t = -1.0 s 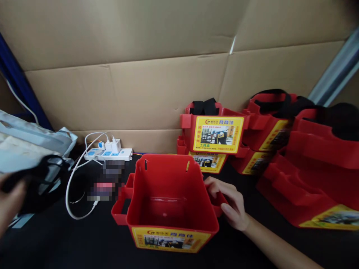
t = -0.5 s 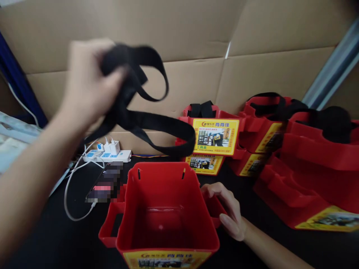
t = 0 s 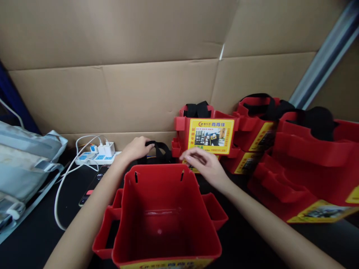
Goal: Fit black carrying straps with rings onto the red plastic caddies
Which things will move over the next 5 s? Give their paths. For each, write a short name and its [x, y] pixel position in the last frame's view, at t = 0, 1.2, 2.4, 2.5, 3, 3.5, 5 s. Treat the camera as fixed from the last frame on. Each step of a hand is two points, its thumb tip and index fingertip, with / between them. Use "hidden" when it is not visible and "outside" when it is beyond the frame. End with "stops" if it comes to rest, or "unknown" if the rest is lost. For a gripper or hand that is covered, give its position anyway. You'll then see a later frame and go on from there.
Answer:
red plastic caddy with yellow label: [163, 217] [163, 217] [163, 217] [163, 217] [163, 217] [163, 217] [153, 213]
black strap with metal rings: [157, 152] [150, 147] [165, 148] [165, 148] [165, 134] [161, 160] [164, 156]
left hand: [155, 145]/[154, 149] [147, 129]/[151, 128] [162, 149]/[158, 158] [163, 150]/[159, 160] [152, 139]/[152, 139] [153, 147]/[144, 144] [155, 170]/[158, 176]
right hand: [186, 157]/[184, 157] [159, 163]/[152, 144] [184, 159]/[168, 142] [182, 155]/[170, 143] [203, 117]/[206, 131] [183, 156]/[175, 159] [182, 169]/[175, 167]

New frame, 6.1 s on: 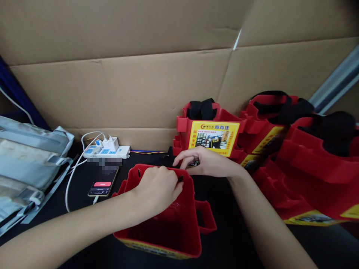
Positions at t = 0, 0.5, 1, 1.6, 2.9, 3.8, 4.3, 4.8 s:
red plastic caddy with yellow label: [164, 214] [160, 209] [167, 200] [165, 201] [167, 206] [167, 200] [166, 201] [154, 206]
black strap with metal rings: [171, 166] [172, 168] [141, 173] [158, 181] [87, 174] [161, 224] [160, 227] [141, 234]
left hand: [182, 181]/[170, 189] [169, 185]/[159, 193] [89, 166]/[85, 172] [139, 181]/[143, 183] [79, 143]/[92, 142] [143, 170]/[148, 167] [145, 166]/[142, 170] [133, 168]/[133, 172]
right hand: [183, 172]/[174, 167] [188, 176]/[169, 172] [192, 172]/[184, 175] [186, 177]/[188, 182] [138, 151]/[132, 133] [154, 162]/[152, 162] [154, 160]/[152, 163] [143, 163]/[141, 165]

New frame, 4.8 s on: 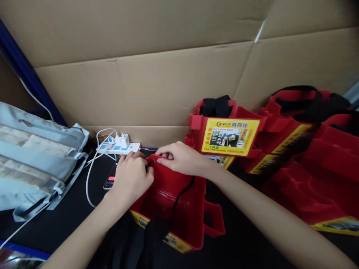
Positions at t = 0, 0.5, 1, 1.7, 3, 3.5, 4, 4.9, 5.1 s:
red plastic caddy with yellow label: [170, 202] [169, 202] [171, 203] [171, 206] [170, 206] [169, 206] [175, 231] [173, 212] [173, 212]
black strap with metal rings: [158, 228] [157, 230] [157, 229] [166, 232] [165, 209] [170, 182] [179, 201] [151, 138] [151, 143]
left hand: [148, 164]/[147, 168] [149, 165]/[149, 170] [150, 165]/[151, 168] [150, 168]/[152, 172] [148, 169]/[145, 180] [150, 166]/[146, 180] [146, 187]/[151, 191] [131, 145]/[130, 146] [141, 151]/[141, 144]
right hand: [159, 159]/[156, 162] [158, 155]/[155, 161] [160, 158]/[153, 159] [165, 155]/[151, 150] [167, 154]/[155, 149] [158, 159]/[151, 159] [158, 141]/[157, 141] [169, 133]/[168, 132] [164, 131]/[162, 131]

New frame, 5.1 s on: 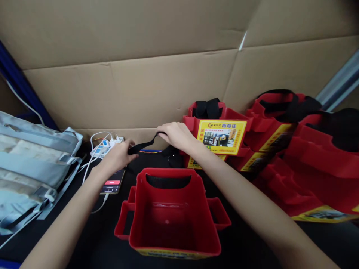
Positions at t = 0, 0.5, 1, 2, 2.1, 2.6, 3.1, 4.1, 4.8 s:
black strap with metal rings: [146, 145] [151, 152] [158, 150] [160, 170] [156, 164] [156, 154] [150, 154] [168, 152] [166, 152]
left hand: [137, 154]/[137, 146] [145, 157]/[146, 148] [153, 154]/[155, 141] [163, 175]/[163, 177] [162, 165]/[161, 167] [161, 153]/[155, 153] [153, 136]/[154, 137] [171, 158]/[161, 151] [163, 153]/[160, 150]
right hand: [159, 133]/[157, 133] [163, 146]/[160, 147] [165, 147]/[162, 146] unknown

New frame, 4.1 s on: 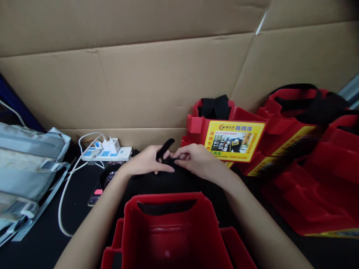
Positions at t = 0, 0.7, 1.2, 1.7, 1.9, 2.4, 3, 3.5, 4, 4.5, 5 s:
black strap with metal rings: [167, 158] [166, 158] [166, 167] [163, 167] [167, 161] [160, 160] [158, 158] [165, 155] [163, 152] stops
left hand: [171, 166]/[160, 158] [162, 159]/[158, 155] [165, 166]/[165, 156] [155, 164]/[154, 160] [159, 162]/[163, 158] [152, 128]/[154, 139] [165, 146]/[155, 143] [167, 148]/[163, 151] [165, 144]/[163, 141] [164, 143]/[163, 145] [162, 150]/[164, 146]
right hand: [177, 162]/[175, 161] [169, 161]/[167, 156] [187, 166]/[186, 169] [203, 172]/[192, 170] [171, 172]/[167, 144] [163, 152]/[158, 142] [162, 151]/[161, 144] [171, 143]/[170, 136] [170, 142]/[165, 140] [163, 148]/[165, 143] [166, 145]/[171, 145]

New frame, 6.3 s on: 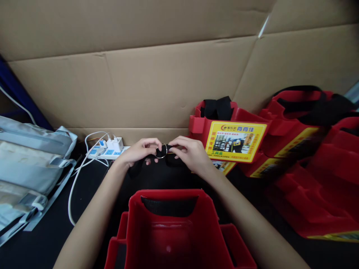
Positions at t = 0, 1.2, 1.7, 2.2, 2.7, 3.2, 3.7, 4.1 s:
black strap with metal rings: [162, 153] [163, 165] [165, 160] [165, 161] [166, 160] [168, 157] [161, 153] [162, 151]
left hand: [159, 153]/[162, 149] [162, 158]/[172, 153] [160, 160]/[175, 140] [159, 162]/[162, 152] [164, 156]/[165, 157] [170, 159]/[166, 151] [147, 149]/[151, 146] [141, 153]/[145, 149]
right hand: [169, 149]/[168, 148] [167, 162]/[163, 163] [167, 158]/[168, 154] [169, 162]/[162, 157] [168, 158]/[164, 156] [168, 151]/[173, 151] [176, 158]/[167, 147] [181, 144]/[177, 145]

